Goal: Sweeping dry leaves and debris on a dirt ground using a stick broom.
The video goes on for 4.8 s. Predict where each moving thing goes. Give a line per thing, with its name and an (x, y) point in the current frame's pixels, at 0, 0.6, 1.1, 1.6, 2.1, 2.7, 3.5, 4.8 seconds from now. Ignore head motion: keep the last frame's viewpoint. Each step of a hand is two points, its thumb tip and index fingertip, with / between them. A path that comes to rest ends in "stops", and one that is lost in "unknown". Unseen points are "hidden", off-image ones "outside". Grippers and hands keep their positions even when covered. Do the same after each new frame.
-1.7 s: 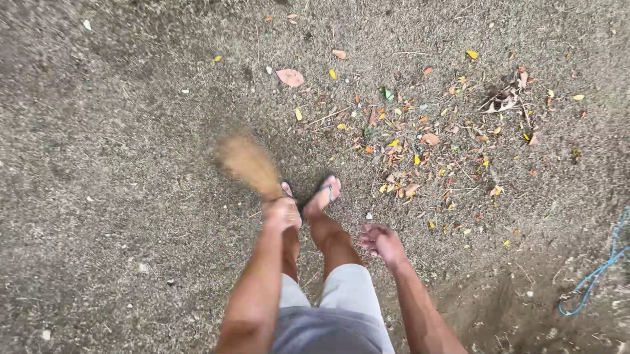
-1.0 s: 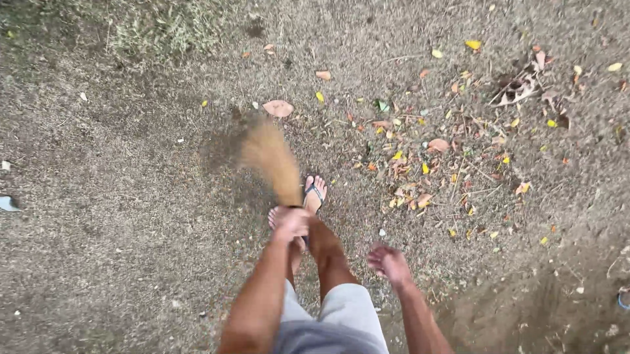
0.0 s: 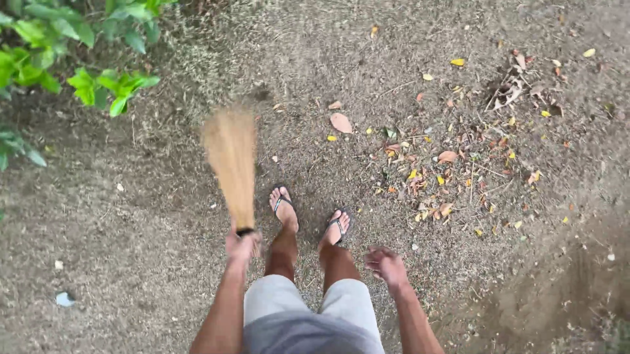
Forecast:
stick broom: (234, 172) (272, 114) (312, 139) (377, 132) (363, 60) (437, 37) (461, 116) (347, 175)
pile of dry leaves and twigs: (453, 152) (453, 152) (453, 152) (471, 157) (492, 134) (492, 134) (492, 134) (484, 135)
left hand: (258, 235)/(240, 214) (299, 171)/(283, 154) (339, 187)/(329, 182) (398, 177)/(386, 167) (384, 105)/(370, 96) (414, 78)/(405, 63) (390, 119)/(374, 123) (403, 96)/(412, 108)
right hand: (375, 253)/(368, 249) (378, 257)/(371, 250) (424, 229)/(414, 224) (422, 240)/(412, 235) (419, 214)/(409, 210) (424, 132)/(413, 128) (416, 123)/(404, 128) (296, 140)/(293, 140)

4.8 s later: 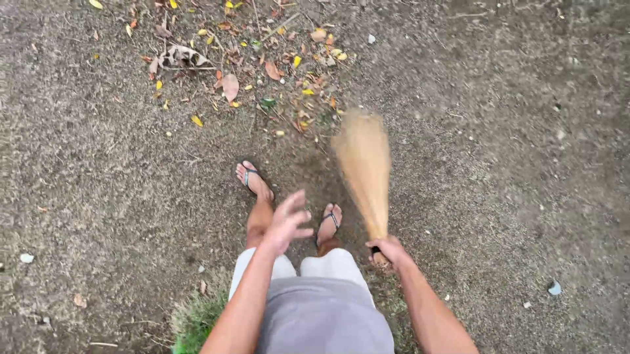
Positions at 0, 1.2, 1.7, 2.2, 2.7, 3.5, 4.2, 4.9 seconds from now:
stick broom: (367, 182) (165, 72) (239, 108) (366, 137) (331, 57) (347, 93) (252, 69) (300, 20)
pile of dry leaves and twigs: (251, 61) (223, 40) (233, 50) (233, 50) (225, 36) (212, 10) (182, 10) outside
left hand: (306, 216)/(303, 192) (178, 188)/(188, 174) (192, 143)/(202, 139) (219, 118)/(228, 119) (238, 84)/(247, 86) (191, 65)/(204, 68) (148, 65)/(162, 65) (186, 21)/(197, 27)
right hand: (367, 242)/(368, 243) (207, 168)/(211, 159) (258, 179)/(265, 183) (338, 161)/(339, 168) (293, 99)/(305, 100) (316, 153)/(317, 150) (218, 103)/(223, 104) (277, 73)/(280, 76)

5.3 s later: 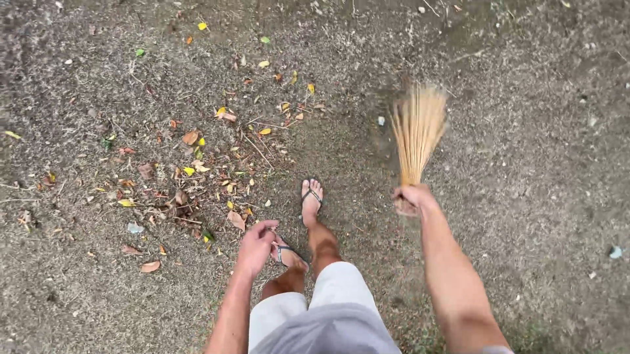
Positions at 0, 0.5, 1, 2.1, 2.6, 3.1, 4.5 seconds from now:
stick broom: (415, 140) (369, 82) (311, 116) (284, 203) (273, 178) (229, 139) (130, 49)
pile of dry leaves and twigs: (197, 172) (197, 172) (166, 186) (154, 204) (131, 206) (116, 209) (113, 193)
left hand: (271, 235)/(278, 223) (266, 242)/(272, 232) (257, 256)/(263, 246) (194, 301)/(201, 287) (179, 296)/(186, 281) (185, 270)/(192, 258) (136, 155)/(147, 146)
right hand: (395, 195)/(394, 193) (363, 155)/(368, 155) (346, 199)/(348, 193) (286, 259)/(287, 257) (270, 236)/(274, 233) (264, 218)/(266, 198) (207, 93)/(209, 85)

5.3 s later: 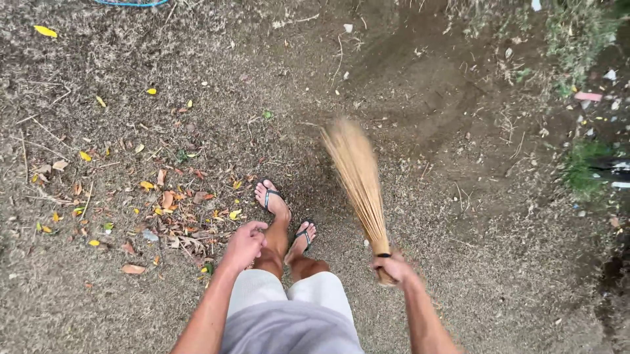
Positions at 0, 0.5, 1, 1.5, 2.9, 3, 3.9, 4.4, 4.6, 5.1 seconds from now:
stick broom: (359, 192) (279, 174) (223, 146) (367, 91) (315, 8) (275, 26) (161, 2) (206, 44) (124, 100) (147, 83)
left hand: (260, 236)/(267, 227) (238, 229)/(245, 218) (227, 225)/(233, 214) (243, 191)/(249, 183) (243, 157)/(245, 148) (230, 154)/(234, 146) (169, 166)/(171, 155) (173, 172)/(175, 161) (181, 188)/(183, 177) (206, 182)/(204, 173)
right hand: (371, 264)/(377, 255) (307, 250)/(311, 234) (276, 214)/(276, 193) (361, 136)/(364, 129) (309, 58)/(316, 54) (281, 72)/(286, 68) (176, 62)/(184, 47) (223, 77)/(226, 81) (144, 124)/(147, 126) (167, 100)/(171, 99)

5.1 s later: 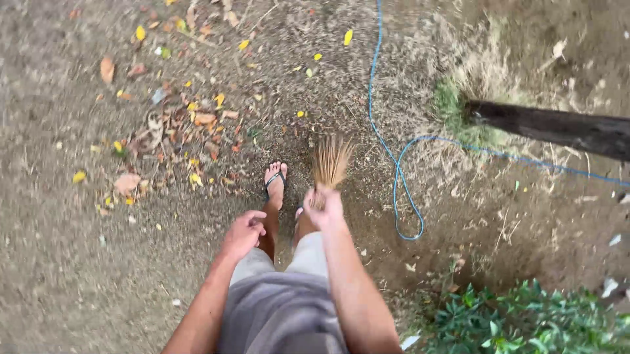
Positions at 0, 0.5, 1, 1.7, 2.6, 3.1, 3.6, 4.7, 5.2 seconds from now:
stick broom: (330, 167) (346, 217) (220, 268) (266, 203) (175, 233) (201, 207) (238, 184) (85, 228) (96, 203)
pile of dry leaves and twigs: (177, 130) (177, 130) (177, 130) (177, 130) (159, 133) (174, 133) (178, 124) (152, 116) (184, 95)
left hand: (259, 226)/(264, 216) (277, 281)/(281, 269) (272, 339)/(271, 322) (252, 320)/(256, 308) (205, 278)/(205, 267) (241, 226)/(230, 226) (271, 217)/(265, 209) (101, 311)/(96, 280) (119, 255)/(114, 235)
right hand: (320, 185)/(320, 183) (341, 229)/(342, 228) (255, 287)/(257, 264) (272, 241)/(275, 235) (256, 274)/(254, 260) (285, 243)/(279, 238) (301, 232)/(295, 227) (168, 259)/(167, 255) (157, 266)/(158, 261)

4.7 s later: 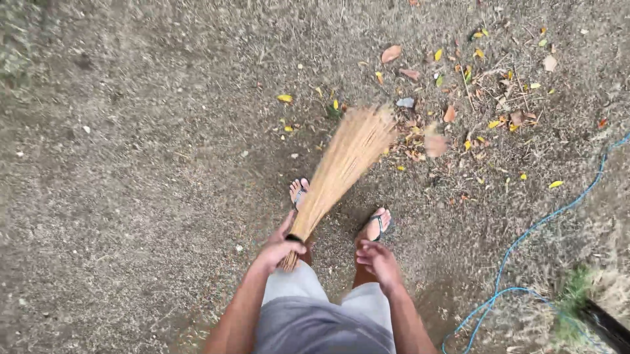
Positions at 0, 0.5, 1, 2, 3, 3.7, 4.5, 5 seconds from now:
stick broom: (337, 172) (334, 150) (346, 165) (416, 176) (448, 169) (303, 105) (308, 93) (362, 113)
pile of dry leaves and twigs: (413, 123) (429, 122) (453, 121) (464, 126) (485, 121) (470, 118) stops
left hand: (303, 250)/(294, 212) (318, 204)/(316, 181) (313, 228)/(315, 199) (386, 243)/(379, 230) (400, 239)/(396, 204) (258, 158)/(259, 138) (328, 146)/(320, 141) (375, 148)/(372, 151)
right hand: (370, 249)/(362, 242) (360, 248)/(354, 241) (364, 252)/(359, 245) (413, 259)/(405, 251) (418, 263)/(410, 256) (334, 199)/(328, 193) (372, 189)/(366, 183) (383, 202)/(377, 194)

